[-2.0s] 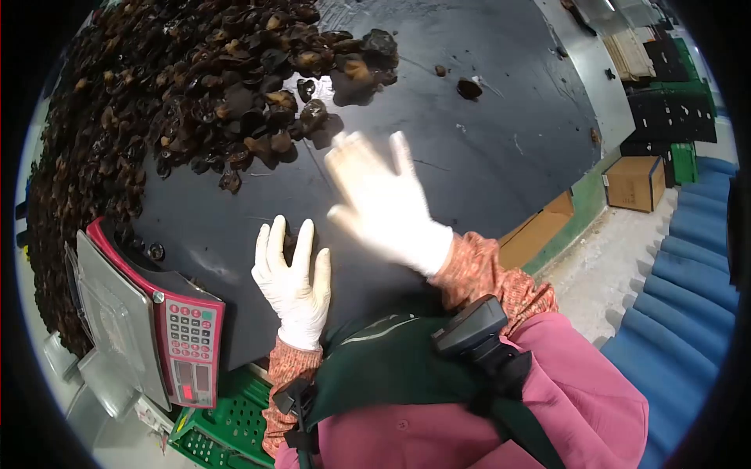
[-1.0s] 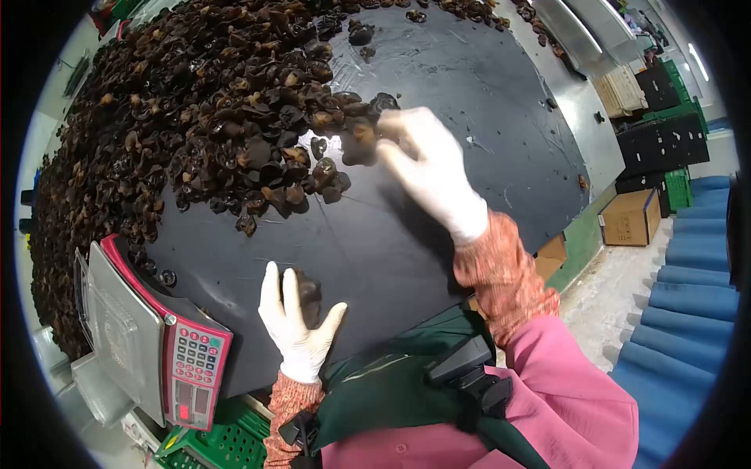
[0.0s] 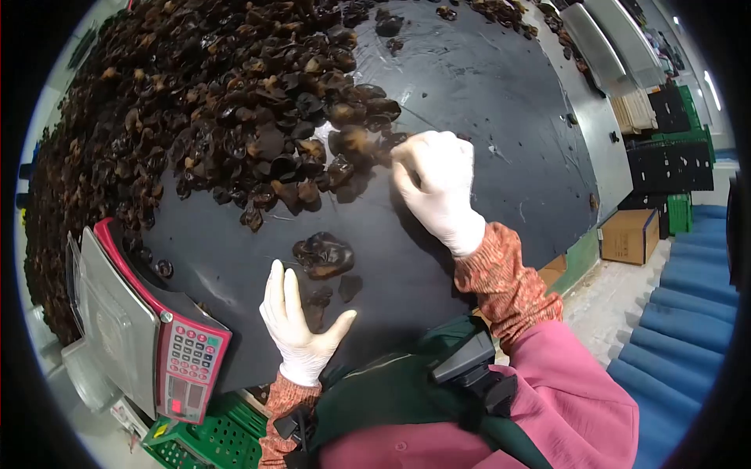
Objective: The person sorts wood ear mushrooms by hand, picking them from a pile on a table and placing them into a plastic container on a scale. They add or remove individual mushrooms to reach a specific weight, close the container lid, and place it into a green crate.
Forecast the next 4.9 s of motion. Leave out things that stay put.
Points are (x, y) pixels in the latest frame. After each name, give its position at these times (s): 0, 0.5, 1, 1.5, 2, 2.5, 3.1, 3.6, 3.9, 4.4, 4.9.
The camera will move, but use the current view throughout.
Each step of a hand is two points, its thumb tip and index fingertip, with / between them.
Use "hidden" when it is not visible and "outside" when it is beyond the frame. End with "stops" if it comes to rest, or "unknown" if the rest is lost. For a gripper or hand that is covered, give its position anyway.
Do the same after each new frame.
ragged reddish-brown wood ear mushroom: (381, 145) (389, 144) (396, 143) (453, 192) stops
handful of glossy wood ear mushrooms: (325, 270) (325, 270) (323, 275) (319, 277) (318, 280) (313, 283) (314, 280) (317, 280) (311, 289) (317, 285) (335, 283)
left hand: (344, 312)/(287, 268) (341, 315)/(282, 268) (340, 312)/(316, 272) (336, 310)/(315, 273) (334, 309)/(308, 273) (336, 308)/(285, 267) (334, 306)/(273, 267) (336, 307)/(264, 268) (334, 306)/(254, 274) (332, 306)/(246, 278) (334, 337)/(271, 294)
right hand: (394, 163)/(397, 154) (352, 174)/(358, 156) (376, 196)/(375, 176) (466, 171)/(460, 151) (382, 189)/(381, 180) (334, 254)/(320, 229) (330, 254)/(323, 238) (293, 199)/(288, 176) (299, 266)/(282, 234) (305, 239)/(301, 233) (394, 301)/(375, 250)

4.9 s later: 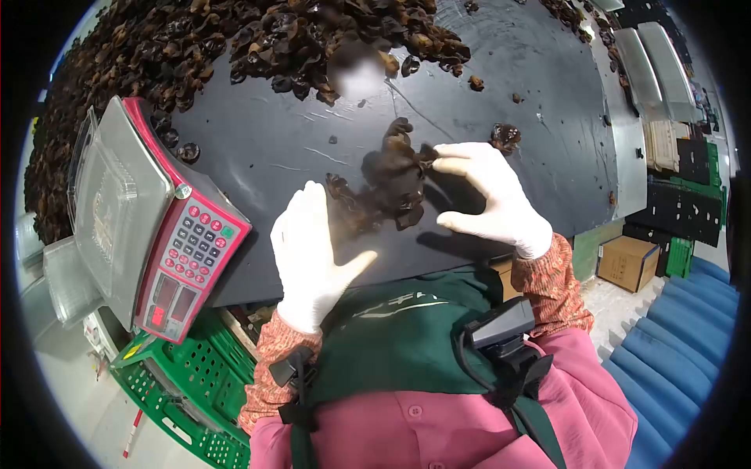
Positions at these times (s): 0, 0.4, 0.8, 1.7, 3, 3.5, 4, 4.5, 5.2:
handful of glossy wood ear mushrooms: (381, 191) (386, 186) (374, 179) (104, 223) (109, 238) stops
small handful of wood ear mushrooms: hidden hidden hidden hidden (299, 215) (295, 213) (298, 238) (301, 264) (287, 226)
large glossy wood ear mushroom: hidden hidden hidden hidden hidden hidden hidden (329, 85) (277, 121)
left hand: (363, 253)/(316, 183) (362, 244)/(316, 161) (377, 211)/(352, 138) (112, 256)/(89, 220) (279, 169)/(318, 165) (293, 185)/(316, 173) (301, 212)/(320, 206) (298, 230)/(313, 224) (304, 207)/(298, 204)
right hand: (442, 216)/(439, 158) (431, 217)/(421, 125) (393, 197)/(376, 133) (108, 203)/(87, 164) (320, 129)/(319, 96) (388, 102)/(378, 77) (299, 133)/(279, 97) (348, 126)/(337, 72) (422, 170)/(412, 154)

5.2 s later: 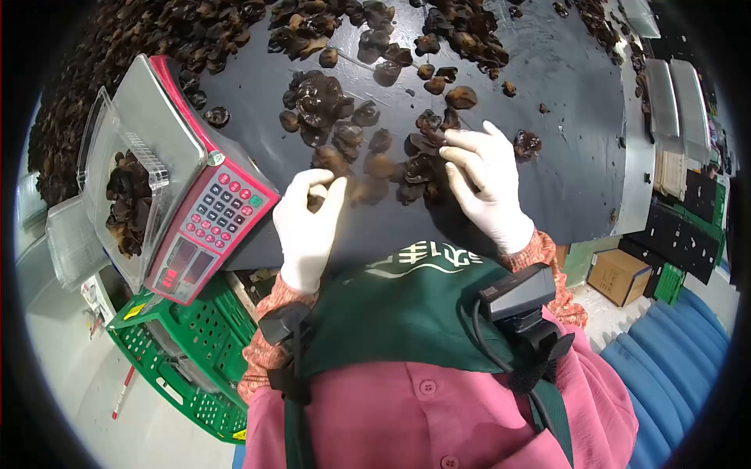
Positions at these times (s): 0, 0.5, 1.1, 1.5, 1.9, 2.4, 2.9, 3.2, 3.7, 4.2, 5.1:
small handful of wood ear mushrooms: (316, 200) (327, 196) (322, 215) (351, 213) (354, 254) (327, 233) (81, 243) (119, 185) hidden hidden hidden
handful of dark wood ear mushrooms: hidden hidden hidden hidden hidden hidden hidden hidden hidden (346, 249) (310, 208)
small dark wood ear scrap: (417, 174) (418, 166) (415, 184) (483, 195) (483, 195) (483, 195) (483, 195) (483, 195) (483, 195) hidden hidden
brown wood ear mushroom piece: hidden hidden hidden hidden hidden (442, 190) (442, 190) (463, 189) (521, 196) hidden hidden
left hand: (335, 184)/(329, 181) (316, 184)/(338, 191) (315, 188)/(325, 210) (361, 207)/(371, 194) (357, 195)/(399, 213) (308, 176)/(355, 180) (67, 242)/(63, 216) (103, 210)/(90, 193) (98, 239)/(101, 211) (338, 208)/(365, 227) (334, 197)/(336, 183)
right hand: (452, 167)/(447, 152) (434, 167)/(432, 148) (426, 174)/(403, 170) (389, 244)/(385, 217) (428, 193)/(418, 169) (525, 257)/(528, 239) (476, 218)/(480, 205) (477, 193)/(477, 181) (517, 212)/(516, 198) (450, 209)/(450, 184) (549, 233)/(553, 228)

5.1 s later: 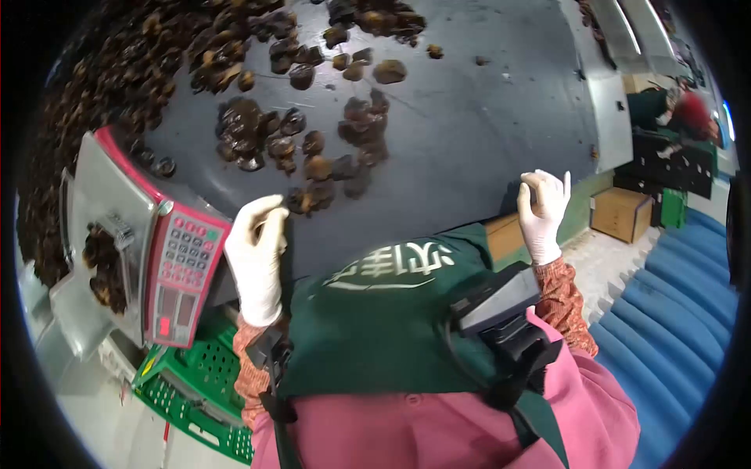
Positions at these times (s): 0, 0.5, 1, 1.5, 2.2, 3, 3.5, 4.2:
handful of dark wood ear mushrooms: (258, 229) (292, 222) (311, 205) (309, 205) (310, 229) (332, 226) (321, 217) (84, 298)
left hand: (276, 212)/(276, 198) (300, 211)/(298, 205) (309, 209)/(305, 196) (315, 204)/(307, 190) (314, 234)/(312, 208) (325, 224)/(337, 205) (348, 244)/(324, 193) (64, 322)/(62, 287)
right hand: (523, 187)/(524, 181) (363, 200)/(358, 176) (347, 197)/(334, 163) (332, 186)/(322, 166) (352, 153)/(352, 123) (399, 157)/(399, 140) (343, 237)/(332, 216) (364, 186)/(346, 175)

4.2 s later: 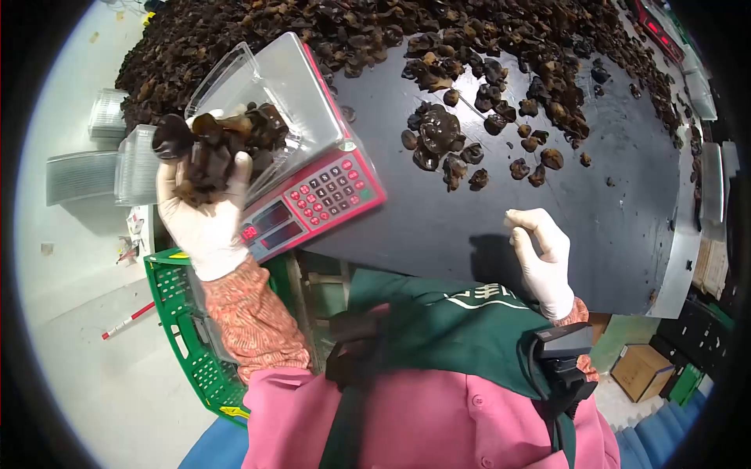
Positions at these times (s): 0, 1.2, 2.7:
handful of dark wood ear mushrooms: (202, 152) (246, 149) (246, 149)
large glossy wood ear mushroom: (437, 129) (437, 129) (468, 121)
left hand: (172, 151)/(195, 124) (179, 204)/(173, 187) (180, 209)/(179, 193)
right hand: (515, 231)/(509, 216) (484, 221)/(476, 210) (486, 119)/(475, 129)

